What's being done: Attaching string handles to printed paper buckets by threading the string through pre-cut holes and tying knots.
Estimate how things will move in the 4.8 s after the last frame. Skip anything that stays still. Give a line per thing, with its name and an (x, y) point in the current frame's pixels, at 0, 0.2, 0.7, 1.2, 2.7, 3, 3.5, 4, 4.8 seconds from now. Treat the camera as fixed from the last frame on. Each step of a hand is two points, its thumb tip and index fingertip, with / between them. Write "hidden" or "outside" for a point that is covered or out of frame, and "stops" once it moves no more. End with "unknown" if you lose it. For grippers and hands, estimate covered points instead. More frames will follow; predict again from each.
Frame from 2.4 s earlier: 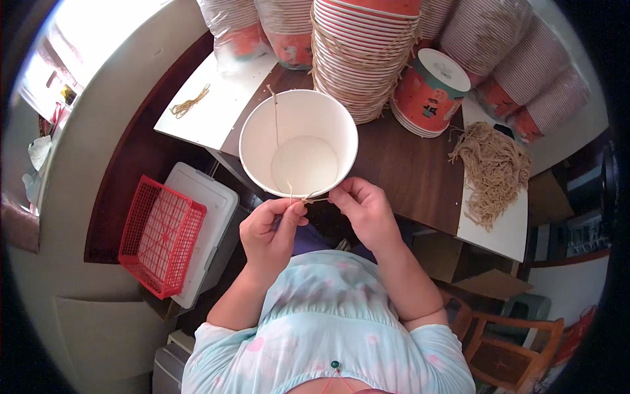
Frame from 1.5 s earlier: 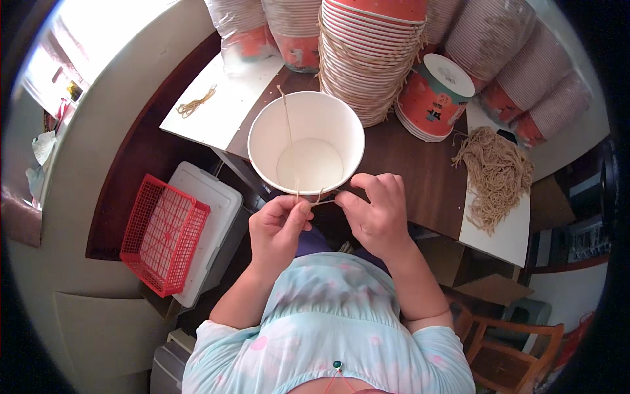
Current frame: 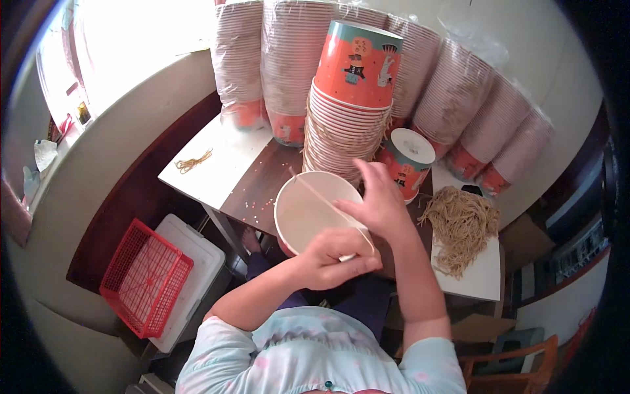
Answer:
orange printed paper bucket: (315, 210) (318, 207) (328, 56) (373, 60) (366, 67) stops
orange printed paper bucket: (407, 161) (407, 161) (407, 161) (407, 161) (433, 184) (385, 202) (384, 207) (391, 203) (391, 203)
tan twine string: (337, 209) (341, 246) (338, 215) hidden hidden hidden hidden hidden hidden
tan twine string: hidden hidden hidden hidden hidden hidden hidden (434, 199) (442, 220)
left hand: (368, 259)/(364, 263) (355, 308)/(357, 282) (298, 109)/(231, 18) (358, 70)/(329, 31) (382, 187)/(379, 179) (363, 241)/(361, 229) (363, 253)/(365, 244) (403, 211)/(400, 201) (460, 179)/(457, 175)
right hand: (342, 205)/(359, 171) (352, 179)/(353, 170) (450, 105)/(408, 37) (388, 76)/(394, 60) (458, 222)/(450, 216) (403, 240)/(399, 238) (425, 204)/(429, 201) (444, 201)/(445, 199) (443, 189)/(455, 180)

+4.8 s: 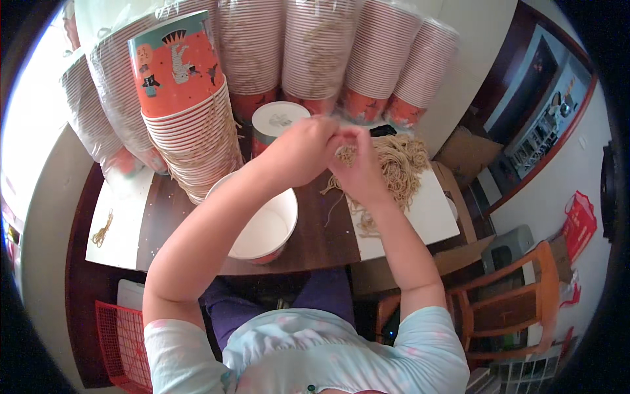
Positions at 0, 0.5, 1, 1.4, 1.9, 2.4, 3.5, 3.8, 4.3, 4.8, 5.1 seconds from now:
orange printed paper bucket: (258, 221) (258, 221) (258, 221) (258, 221) (258, 221) (281, 221) stops
tan twine string: (338, 192) (313, 217) (286, 265) (283, 275) (292, 271) (308, 258) (312, 202) (313, 202) (314, 203) (316, 195) (249, 227)
left hand: (338, 139)/(334, 136) (302, 187)/(297, 182) (270, 240)/(275, 250) (268, 251)/(272, 260) (250, 218)/(246, 202) (231, 223)/(236, 213) (224, 218)/(230, 212) (226, 220)/(232, 213) (226, 219)/(234, 214) (232, 227)/(232, 223) (210, 240)/(213, 242)
right hand: (329, 155)/(342, 138) (358, 190)/(354, 139) (289, 246)/(289, 239) (282, 255)/(278, 251) (286, 236)/(287, 231) (259, 218)/(262, 215) (241, 212)/(240, 212) (236, 212)/(237, 213) (238, 215)/(239, 217) (247, 229)/(245, 220) (268, 270)/(258, 214)

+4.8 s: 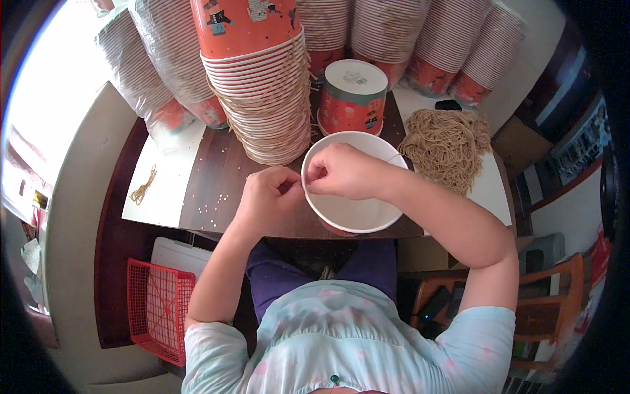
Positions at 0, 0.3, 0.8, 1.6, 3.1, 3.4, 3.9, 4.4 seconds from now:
orange printed paper bucket: (354, 183) (350, 180) (346, 170) (344, 180) (322, 173) (285, 178) (272, 182) (278, 181)
tan twine string: (391, 159) (316, 187) (303, 189) (325, 258) (320, 222) (304, 228) stops
left hand: (297, 186)/(296, 182) (270, 199)/(274, 200) (277, 196)/(286, 196) (302, 218)/(310, 215) (312, 228)/(306, 223) (298, 234)/(294, 235) (290, 240)/(286, 237) (292, 240)/(288, 233)
right hand: (315, 189)/(311, 179) (338, 235)/(331, 173) (341, 215)/(339, 202) (318, 220)/(317, 208) (335, 228)/(335, 223) (314, 234)/(303, 226) (309, 225)/(300, 225) (317, 220)/(307, 220)

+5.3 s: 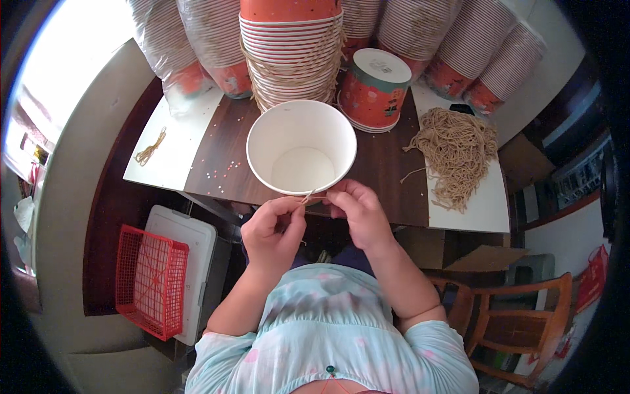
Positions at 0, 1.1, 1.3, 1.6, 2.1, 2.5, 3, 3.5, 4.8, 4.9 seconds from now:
orange printed paper bucket: (301, 148) (300, 161) (327, 162) (347, 148) (347, 148) (347, 148) (347, 148) (347, 148) (364, 168) (366, 163)
tan twine string: (311, 198) (321, 233) (288, 217) (312, 200) (381, 183) (371, 202) (364, 200) (366, 198) (421, 168) (419, 158)
left hand: (299, 209)/(298, 207) (293, 277)/(300, 269) (221, 237)/(224, 236) (262, 189)/(264, 200) (294, 168)/(308, 168) (311, 148)/(314, 121) (300, 140)/(313, 148) (317, 152)/(313, 143) (306, 158)/(312, 154) (307, 167)/(308, 163)
right hand: (333, 191)/(329, 191) (336, 201)/(337, 197) (373, 193)/(375, 187) (372, 191)/(363, 125) (351, 143)/(350, 139) (305, 167)/(299, 112) (323, 152)/(322, 145) (329, 145)/(331, 140) (320, 155)/(323, 157) (321, 160)/(324, 162)

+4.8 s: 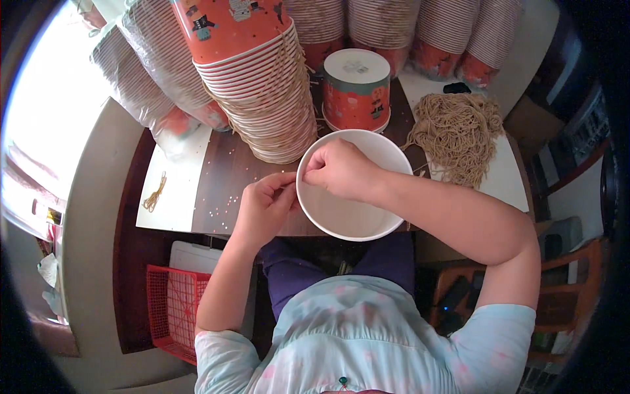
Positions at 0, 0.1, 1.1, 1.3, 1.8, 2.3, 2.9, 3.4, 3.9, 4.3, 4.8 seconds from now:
orange printed paper bucket: (354, 184) (355, 179) (342, 185) (328, 188) (330, 192) (321, 189) (262, 194) (261, 191) (264, 192) (265, 195) (257, 202)
tan twine string: (417, 170) (413, 160) (299, 197) (298, 212) (292, 221) (302, 240) (290, 238) (288, 235) (291, 241) (293, 242) (274, 249)
left hand: (294, 185)/(300, 178) (297, 194)/(298, 188) (298, 215)/(309, 215) (293, 221)/(300, 221) (290, 232)/(292, 227) (297, 249)/(293, 246) (287, 249)/(283, 247) (293, 250)/(286, 244) (284, 254)/(284, 248) (288, 255)/(287, 250) (266, 264)/(270, 263)
right hand: (308, 178)/(312, 179) (309, 184)/(314, 185) (292, 208)/(298, 199) (316, 200)/(314, 189) (313, 228)/(309, 220) (322, 257)/(321, 253) (305, 240)/(291, 238) (304, 237)/(291, 235) (306, 224)/(301, 228) (311, 231)/(313, 216) (295, 252)/(291, 246)

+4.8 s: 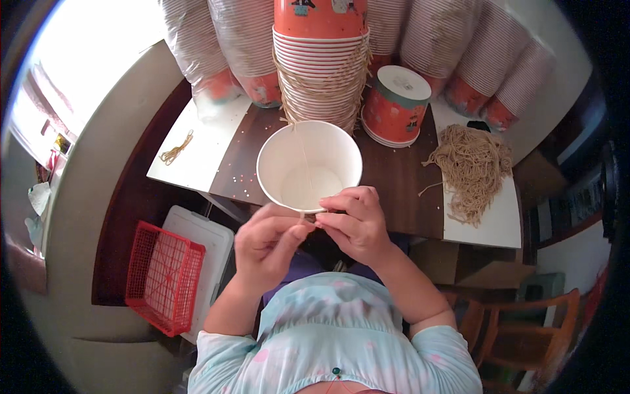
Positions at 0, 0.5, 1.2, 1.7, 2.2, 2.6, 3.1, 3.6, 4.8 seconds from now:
orange printed paper bucket: (309, 167) (308, 175) (312, 175) (309, 178) (309, 177) (338, 179) (362, 131) outside outside
tan twine string: (309, 217) (306, 198) (345, 170) (334, 218) (341, 212) (291, 165) (253, 156) (321, 43) hidden
left hand: (302, 227)/(305, 227) (274, 184)/(290, 185) (336, 207)/(334, 177) (333, 227)/(335, 217) (333, 226)/(335, 220) (296, 221)/(294, 215) (271, 164)/(264, 134) outside (373, 130)/(373, 133)
right hand: (322, 227)/(324, 219) (325, 222)/(327, 201) (340, 210)/(346, 205) (347, 217)/(349, 209) (354, 209)/(356, 198) (396, 181)/(390, 168) (439, 178)/(470, 64) unknown

